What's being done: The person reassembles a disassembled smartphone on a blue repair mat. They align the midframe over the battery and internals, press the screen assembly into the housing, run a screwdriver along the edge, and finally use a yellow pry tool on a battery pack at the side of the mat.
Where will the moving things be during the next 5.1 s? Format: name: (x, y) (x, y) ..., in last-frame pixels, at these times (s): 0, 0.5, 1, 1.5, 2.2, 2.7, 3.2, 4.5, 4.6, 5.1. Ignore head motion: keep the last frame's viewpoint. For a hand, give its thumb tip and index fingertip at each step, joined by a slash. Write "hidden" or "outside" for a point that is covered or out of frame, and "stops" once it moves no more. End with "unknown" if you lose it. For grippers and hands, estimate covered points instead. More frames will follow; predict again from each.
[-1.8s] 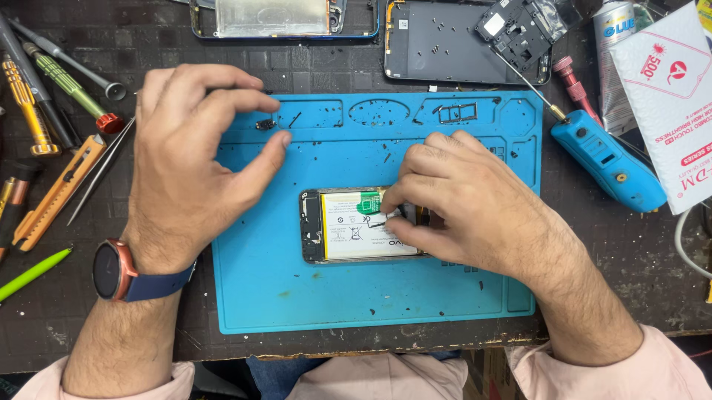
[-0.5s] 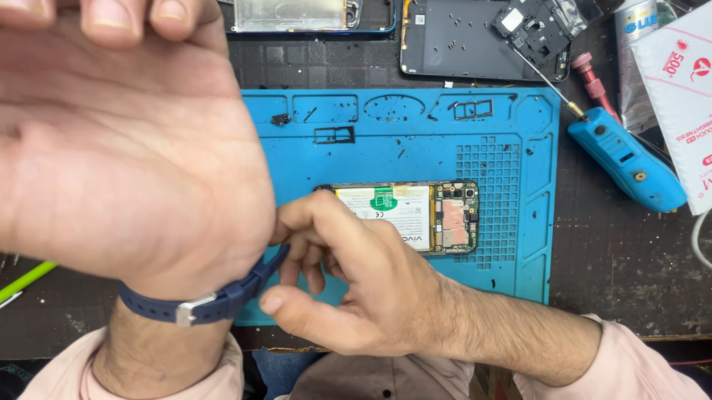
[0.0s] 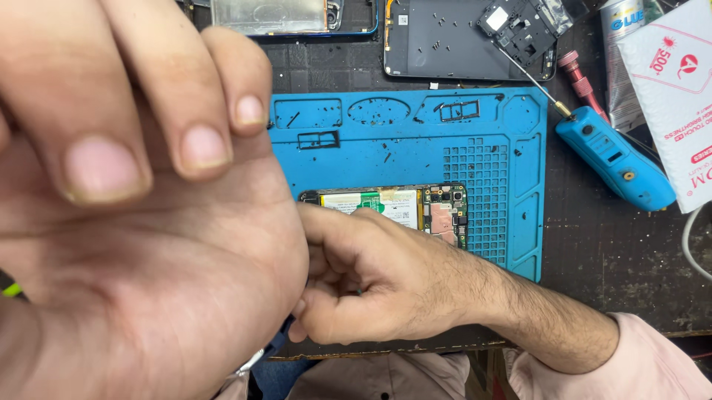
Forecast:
opened smartphone with white battery: (386, 211) (386, 211) (386, 211) (386, 211) (386, 211) (403, 223) (400, 222) (339, 85) (361, 95) (559, 45)
left hand: (149, 154)/(163, 138) (130, 186)/(150, 156) (110, 115)/(131, 95) (140, 130)/(155, 107) (397, 279)/(397, 195) (376, 264)/(384, 179) (379, 267)/(372, 177) (383, 113)/(338, 39) (391, 118)/(355, 61) (262, 21)/(219, 2)
right hand: (309, 309)/(265, 258) (322, 299)/(315, 276) (284, 335)/(279, 249) (288, 286)/(302, 245) (494, 56)/(469, 38) (506, 40)/(485, 40) (518, 33)/(500, 32) (365, 155)/(365, 101) (363, 156)/(366, 88) (612, 50)/(603, 13)

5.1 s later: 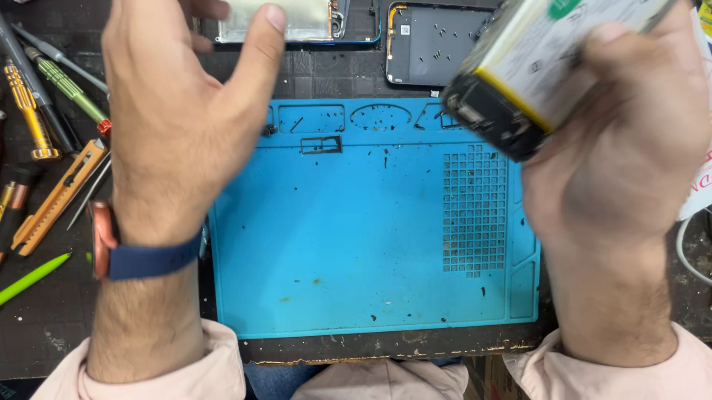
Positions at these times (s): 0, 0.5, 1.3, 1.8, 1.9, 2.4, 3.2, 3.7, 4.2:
opened smartphone with white battery: (556, 56) (559, 100) (372, 167) (404, 207) (411, 209) (418, 216) (418, 259) (412, 266) (412, 266)
left hand: (267, 29)/(226, 9) (237, 43)/outside (370, 165)/(400, 96) (403, 217)/(436, 156) (407, 219)/(442, 158) (417, 223)/(453, 169) (411, 277)/(419, 236) (405, 272)/(402, 239) (404, 270)/(406, 241)
right hand: (607, 61)/(598, 26) (596, 99)/(540, 54) (405, 195)/(405, 204) (583, 34)/(569, 22) (541, 43)/(533, 39) (556, 31)/(540, 33) (637, 8)/(603, 33) (584, 61)/(588, 39) (589, 66)/(586, 64)

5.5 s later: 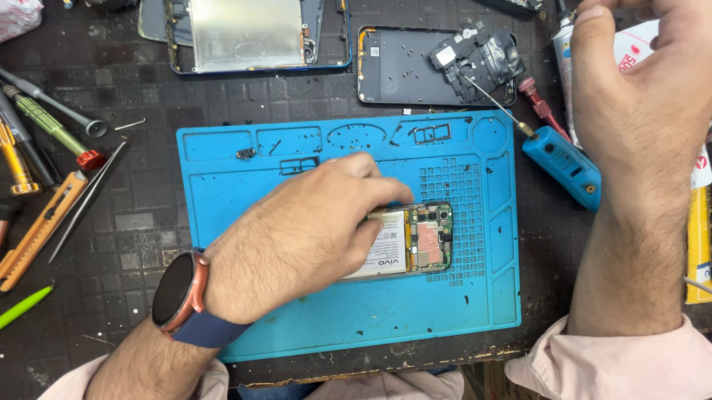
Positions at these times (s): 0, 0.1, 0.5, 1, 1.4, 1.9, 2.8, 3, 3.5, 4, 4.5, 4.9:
blue-edged phone frame with metal plate: (258, 34) (258, 34) (258, 34) (258, 34) (257, 37) (256, 28) outside (302, 27) (417, 136) (429, 157) (459, 110) (392, 163)
left hand: (368, 223)/(404, 200) (378, 225)/(401, 196) (378, 224)/(388, 153) (215, 93)/outside (205, 94)/(201, 73) (198, 80)/(191, 64) (150, 44)/(133, 33) (222, 86)/(207, 71) (340, 177)/(335, 161) (365, 201)/(363, 185) (262, 113)/(248, 92) (305, 151)/(312, 112)
right hand: (613, 42)/(601, 29) (609, 43)/(597, 30) (596, 59)/(589, 55) (580, 54)/(580, 54) (543, 46)/(548, 49) (543, 48)/(548, 46) (540, 46)/(548, 45) (499, 64)/(499, 49) (465, 109)/(446, 103) (455, 123)/(445, 121) (509, 85)/(499, 74) (430, 138)/(420, 126)

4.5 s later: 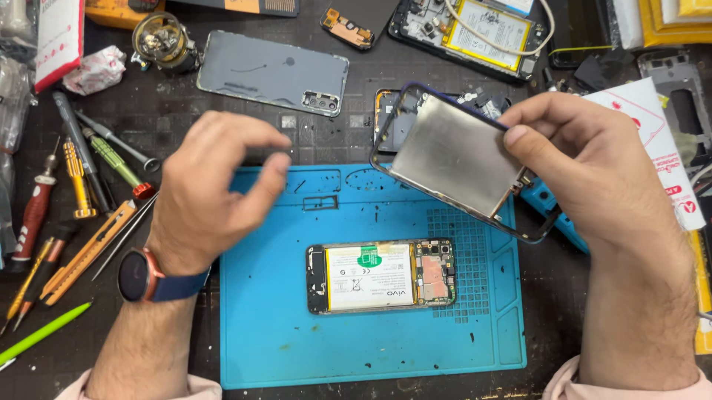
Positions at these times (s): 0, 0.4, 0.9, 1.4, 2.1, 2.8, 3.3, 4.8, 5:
blue-edged phone frame with metal plate: (464, 159) (402, 202) (371, 200) (326, 149) (297, 124) (294, 122) (288, 117) stops
black motherboard cover with graphite sheet: (606, 69) (606, 69) (606, 69) hidden hidden hidden hidden (574, 242) (466, 288)
white box with red print: (656, 144) (656, 144) (656, 144) (610, 118) (709, 104) (634, 173) stops
left hand: (290, 156)/(280, 138) (326, 190)/(333, 156) (314, 185)/(312, 166) (262, 149)/(255, 134) (234, 131)/(226, 125) (234, 126)/(223, 117) (222, 123)/(211, 108) (216, 120)/(201, 118) (216, 123)/(202, 117)
right hand: (509, 139)/(500, 129) (438, 182)/(429, 171) (429, 157)/(407, 165) (559, 132)/(621, 97) (668, 135)/(708, 104) (637, 99)/(627, 83) (641, 96)/(614, 70) (544, 270)/(635, 260) (505, 288)/(525, 302)

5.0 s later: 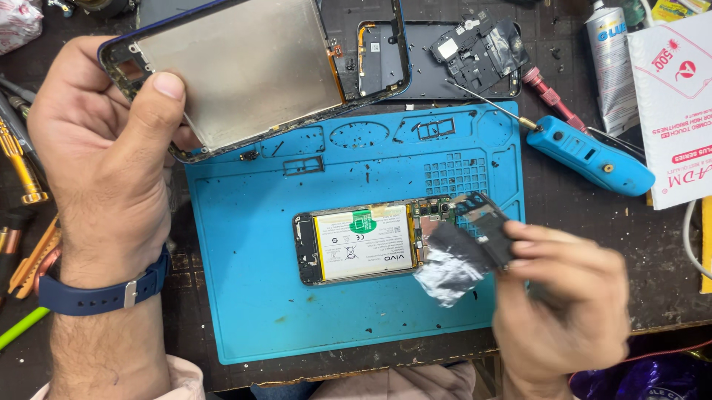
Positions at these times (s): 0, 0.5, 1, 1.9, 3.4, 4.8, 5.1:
blue-edged phone frame with metal plate: (256, 67) (261, 67) (259, 68) (258, 73) (257, 74) (364, 146) (393, 185)
black motherboard cover with graphite sheet: (467, 244) (419, 237) stops
left hand: (169, 80)/(153, 74) (174, 78)/(160, 72) (172, 82)/(157, 73) (172, 81)/(154, 77) (172, 80)/(152, 70) (282, 149)/(256, 122) (307, 191)/(300, 164)
right hand: (507, 241)/(529, 256) (433, 263)/(443, 269) (434, 275)/(434, 270) (437, 269)/(428, 239) (438, 277)/(425, 242) (524, 175)/(550, 138) (553, 165)/(497, 121)

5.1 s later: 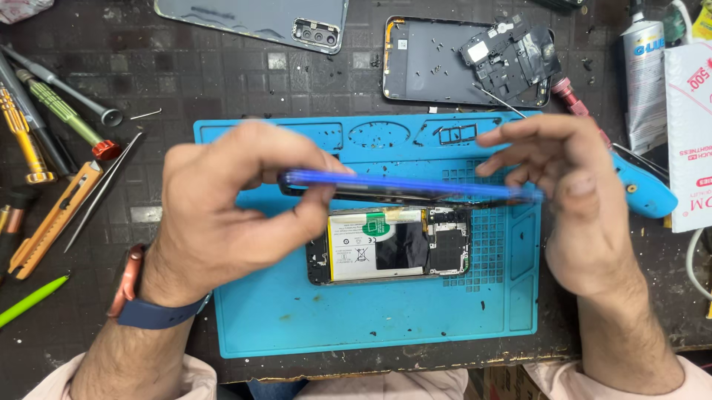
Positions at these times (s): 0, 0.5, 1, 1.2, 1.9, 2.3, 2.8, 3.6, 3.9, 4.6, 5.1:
opened smartphone with white battery: (387, 244) (387, 244) (387, 244) (387, 244) (388, 243) (388, 244) (387, 241) (416, 261) (413, 253) (458, 273) (459, 258)
blue-edged phone frame with metal plate: (409, 189) (414, 222) (412, 212) (408, 190) (394, 165) (393, 162) (386, 154) (401, 166) (422, 192) (410, 201) (409, 205)
black motherboard cover with graphite sheet: (427, 242) (427, 242) (427, 242) (427, 242) (414, 246) (415, 246) (411, 238) (452, 233) (450, 230) (487, 241) (488, 233)
left hand: (320, 188)/(316, 161) (346, 236)/(336, 207) (337, 206)/(340, 183) (331, 194)/(332, 170) (326, 175)/(315, 144) (329, 175)/(313, 141) (322, 165)/(303, 131) (333, 187)/(327, 165) (348, 219)/(347, 206) (369, 267)/(359, 258) (372, 270)/(360, 263)
right hand: (579, 183)/(518, 130) (526, 261)/(474, 177) (526, 243)/(486, 163) (548, 270)/(538, 174) (438, 286)/(417, 224) (437, 283)/(417, 214) (448, 266)/(422, 219) (449, 243)/(437, 244) (447, 241)/(438, 242) (492, 280)/(474, 263) (504, 273)/(505, 259)

